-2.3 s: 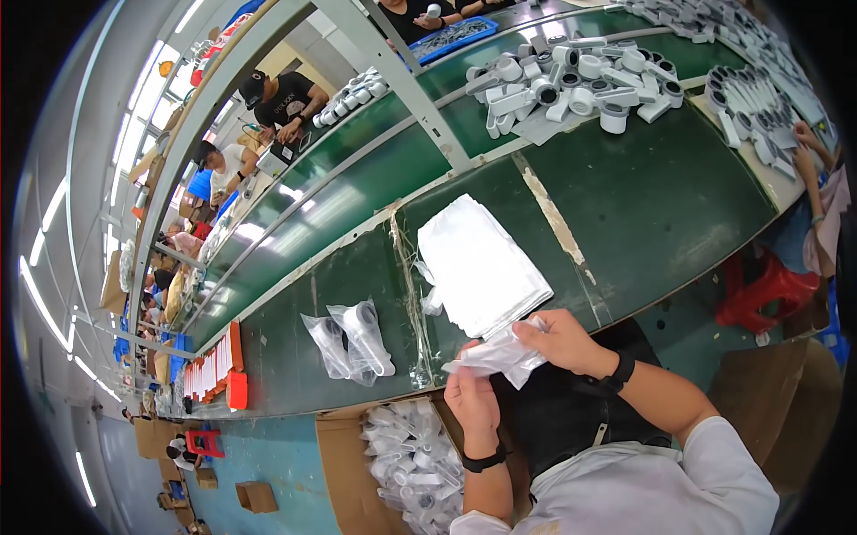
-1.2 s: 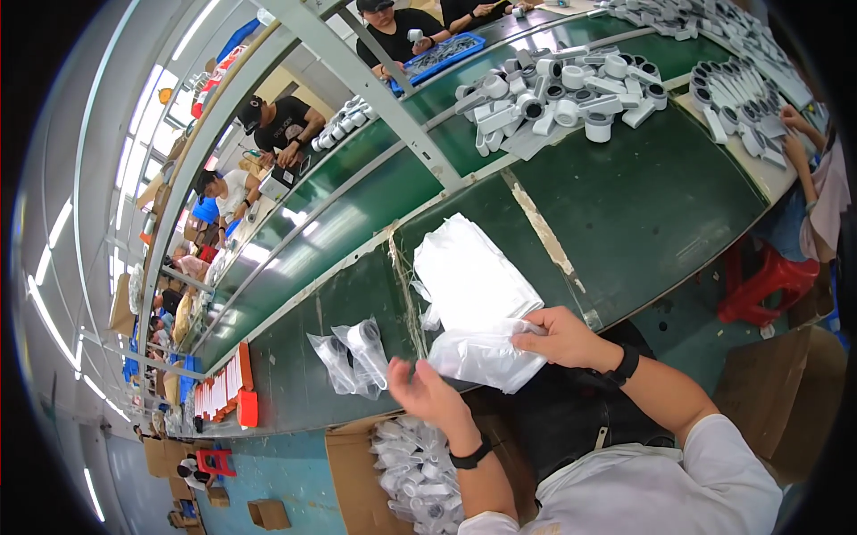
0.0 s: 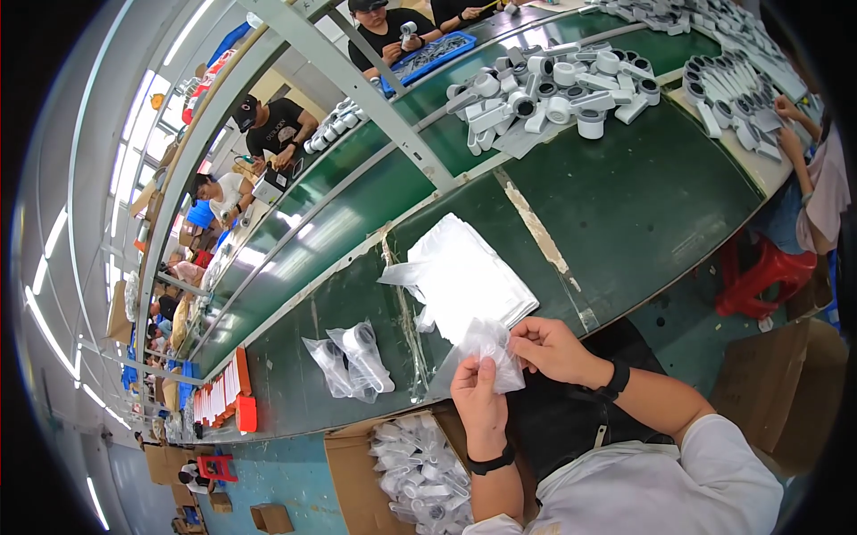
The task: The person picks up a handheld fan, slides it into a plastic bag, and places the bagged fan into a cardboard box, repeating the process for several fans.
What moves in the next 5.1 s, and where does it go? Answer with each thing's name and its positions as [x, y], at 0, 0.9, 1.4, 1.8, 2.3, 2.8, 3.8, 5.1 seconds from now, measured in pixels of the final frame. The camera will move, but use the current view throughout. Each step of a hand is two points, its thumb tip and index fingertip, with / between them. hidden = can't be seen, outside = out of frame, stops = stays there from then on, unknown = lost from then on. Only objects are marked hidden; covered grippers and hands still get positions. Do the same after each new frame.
clear plastic bag: [479, 358] [494, 365] [502, 373] [476, 369] [483, 344] [477, 355] [469, 370] [451, 372]
white handheld fan: [572, 107] [572, 107] [572, 107] [572, 107] [574, 105] [555, 292] [522, 379] [512, 343]
left hand: [484, 360]/[484, 359] [455, 367]/[458, 353] [466, 371]/[476, 366] [451, 375]/[456, 375] [473, 361]/[473, 359] [478, 360]/[475, 353] [480, 377]/[484, 365] [484, 365]/[480, 364]
right hand: [510, 342]/[507, 345] [522, 320]/[520, 324] [525, 351]/[522, 339] [598, 159]/[600, 145] [591, 111]/[595, 104] [585, 274]/[570, 266] [548, 386]/[517, 340] [533, 351]/[519, 327]

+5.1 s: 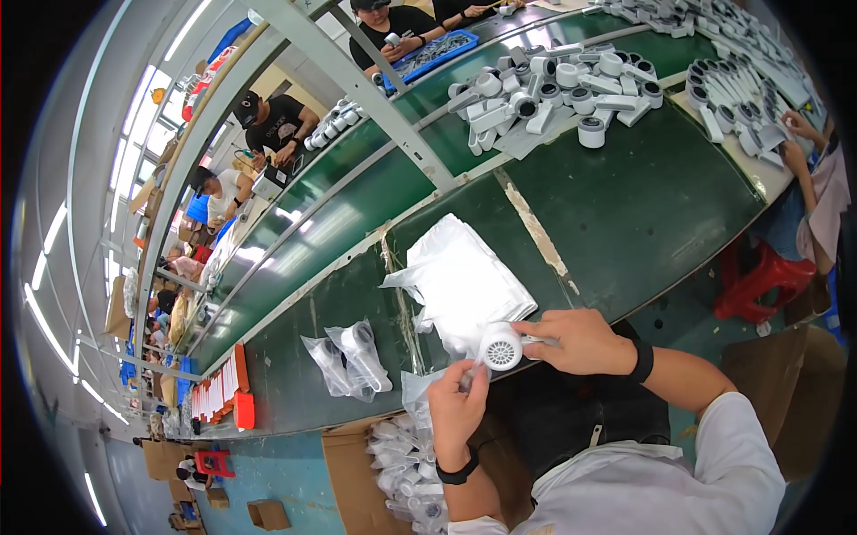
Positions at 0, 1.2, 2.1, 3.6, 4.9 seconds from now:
clear plastic bag: [449, 374] [491, 337] [310, 417] [321, 382] [321, 382]
white handheld fan: [510, 346] [494, 334] [311, 418] [324, 384] [324, 384]
left hand: [482, 367]/[478, 366] [518, 370]/[514, 350] [332, 426]/[334, 433] [461, 380]/[457, 368] [481, 377]/[483, 374]
right hand: [530, 354]/[517, 330] [512, 358]/[506, 333] [522, 347]/[521, 343] [498, 357]/[482, 342] [507, 351]/[498, 341]

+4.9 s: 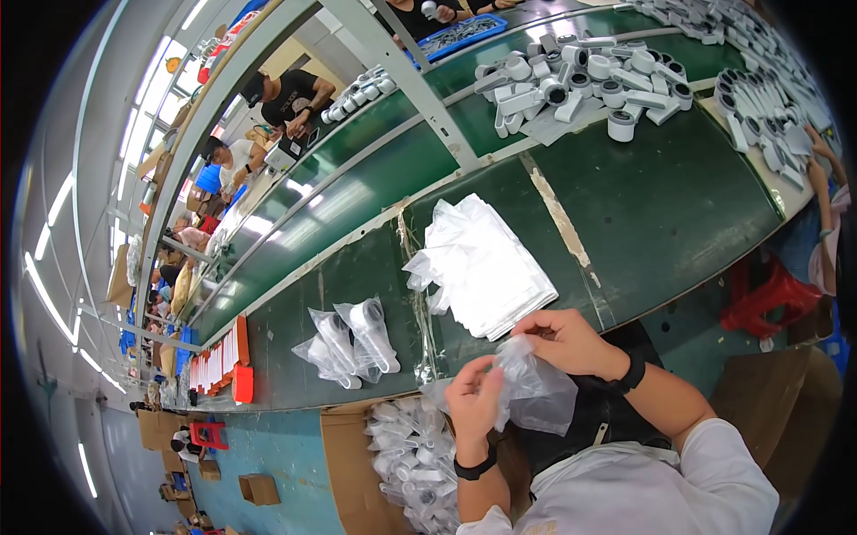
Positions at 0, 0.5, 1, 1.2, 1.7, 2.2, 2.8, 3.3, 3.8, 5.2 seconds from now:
clear plastic bag: [525, 385] [524, 377] [503, 378] [504, 380] [496, 367] [500, 363] [503, 350] [483, 363] [477, 365] [503, 377]
white handheld fan: hidden hidden hidden hidden [694, 184] [637, 185] [575, 358] [548, 385] [530, 359] [553, 365]
left hand: [494, 365]/[496, 362] [502, 363]/[500, 360] [461, 366]/[470, 371] [474, 366]/[480, 375] [455, 373]/[458, 378] [464, 370]/[466, 375] [502, 368]/[501, 367] [511, 394]/[511, 389] [491, 377]/[489, 375] [532, 387]/[528, 390]
right hand: [524, 340]/[514, 329] [526, 335]/[518, 323] [537, 323]/[529, 311] [518, 366]/[511, 336] [587, 244]/[579, 227] [657, 184]/[641, 168] [605, 350]/[570, 310] [572, 370]/[524, 344] [557, 364]/[531, 338] [573, 371]/[556, 345]

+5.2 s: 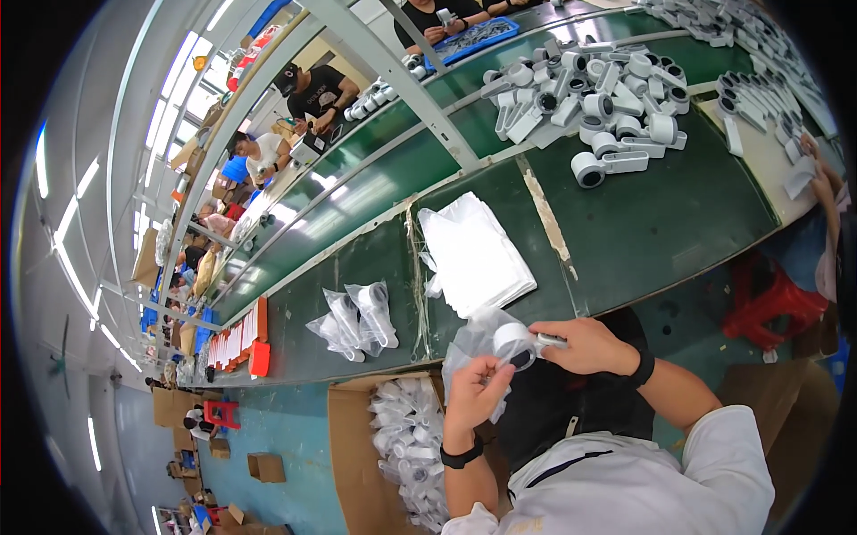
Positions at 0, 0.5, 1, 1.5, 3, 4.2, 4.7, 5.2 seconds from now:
clear plastic bag: [482, 353] [494, 322] [461, 332] [435, 348] [363, 375] [317, 344] stops
white handheld fan: [521, 344] [510, 317] [466, 326] [426, 342] [365, 374] [316, 342] stops
left hand: [506, 365]/[502, 367] [536, 387]/[530, 390] [501, 360]/[507, 352] [442, 363]/[458, 354] [374, 380]/[381, 381] [430, 354]/[433, 347] [459, 365]/[463, 360] [466, 366]/[461, 360]
right hand: [546, 354]/[534, 330] [519, 332]/[509, 313] [490, 329]/[485, 318] [486, 357]/[479, 351] [484, 364]/[481, 333] [461, 374]/[458, 358] [475, 357]/[471, 350] [473, 346]/[469, 334]

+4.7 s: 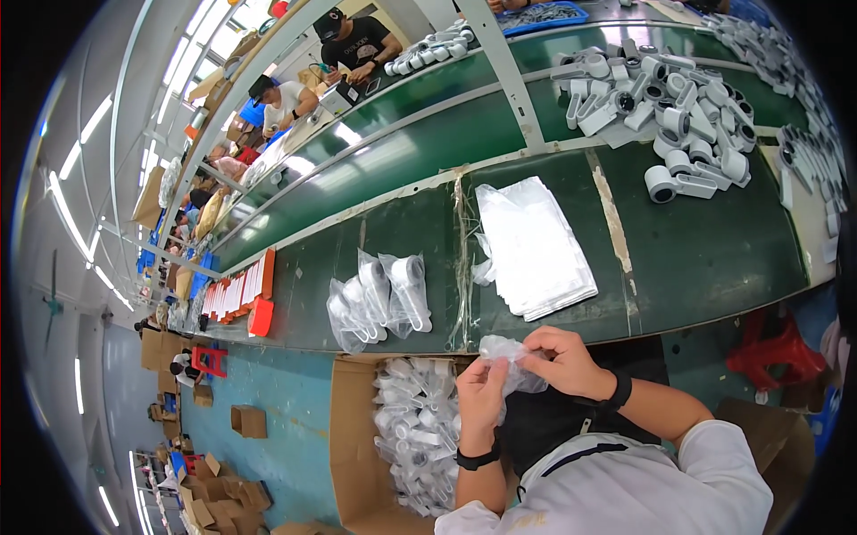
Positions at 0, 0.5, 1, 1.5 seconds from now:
left hand: [501, 364]/[506, 359] [509, 366]/[504, 359] [480, 360]/[483, 359] [484, 361]/[485, 353]
right hand: [525, 359]/[520, 352] [529, 350]/[526, 336] [544, 325]/[532, 327] [540, 338]/[530, 335]

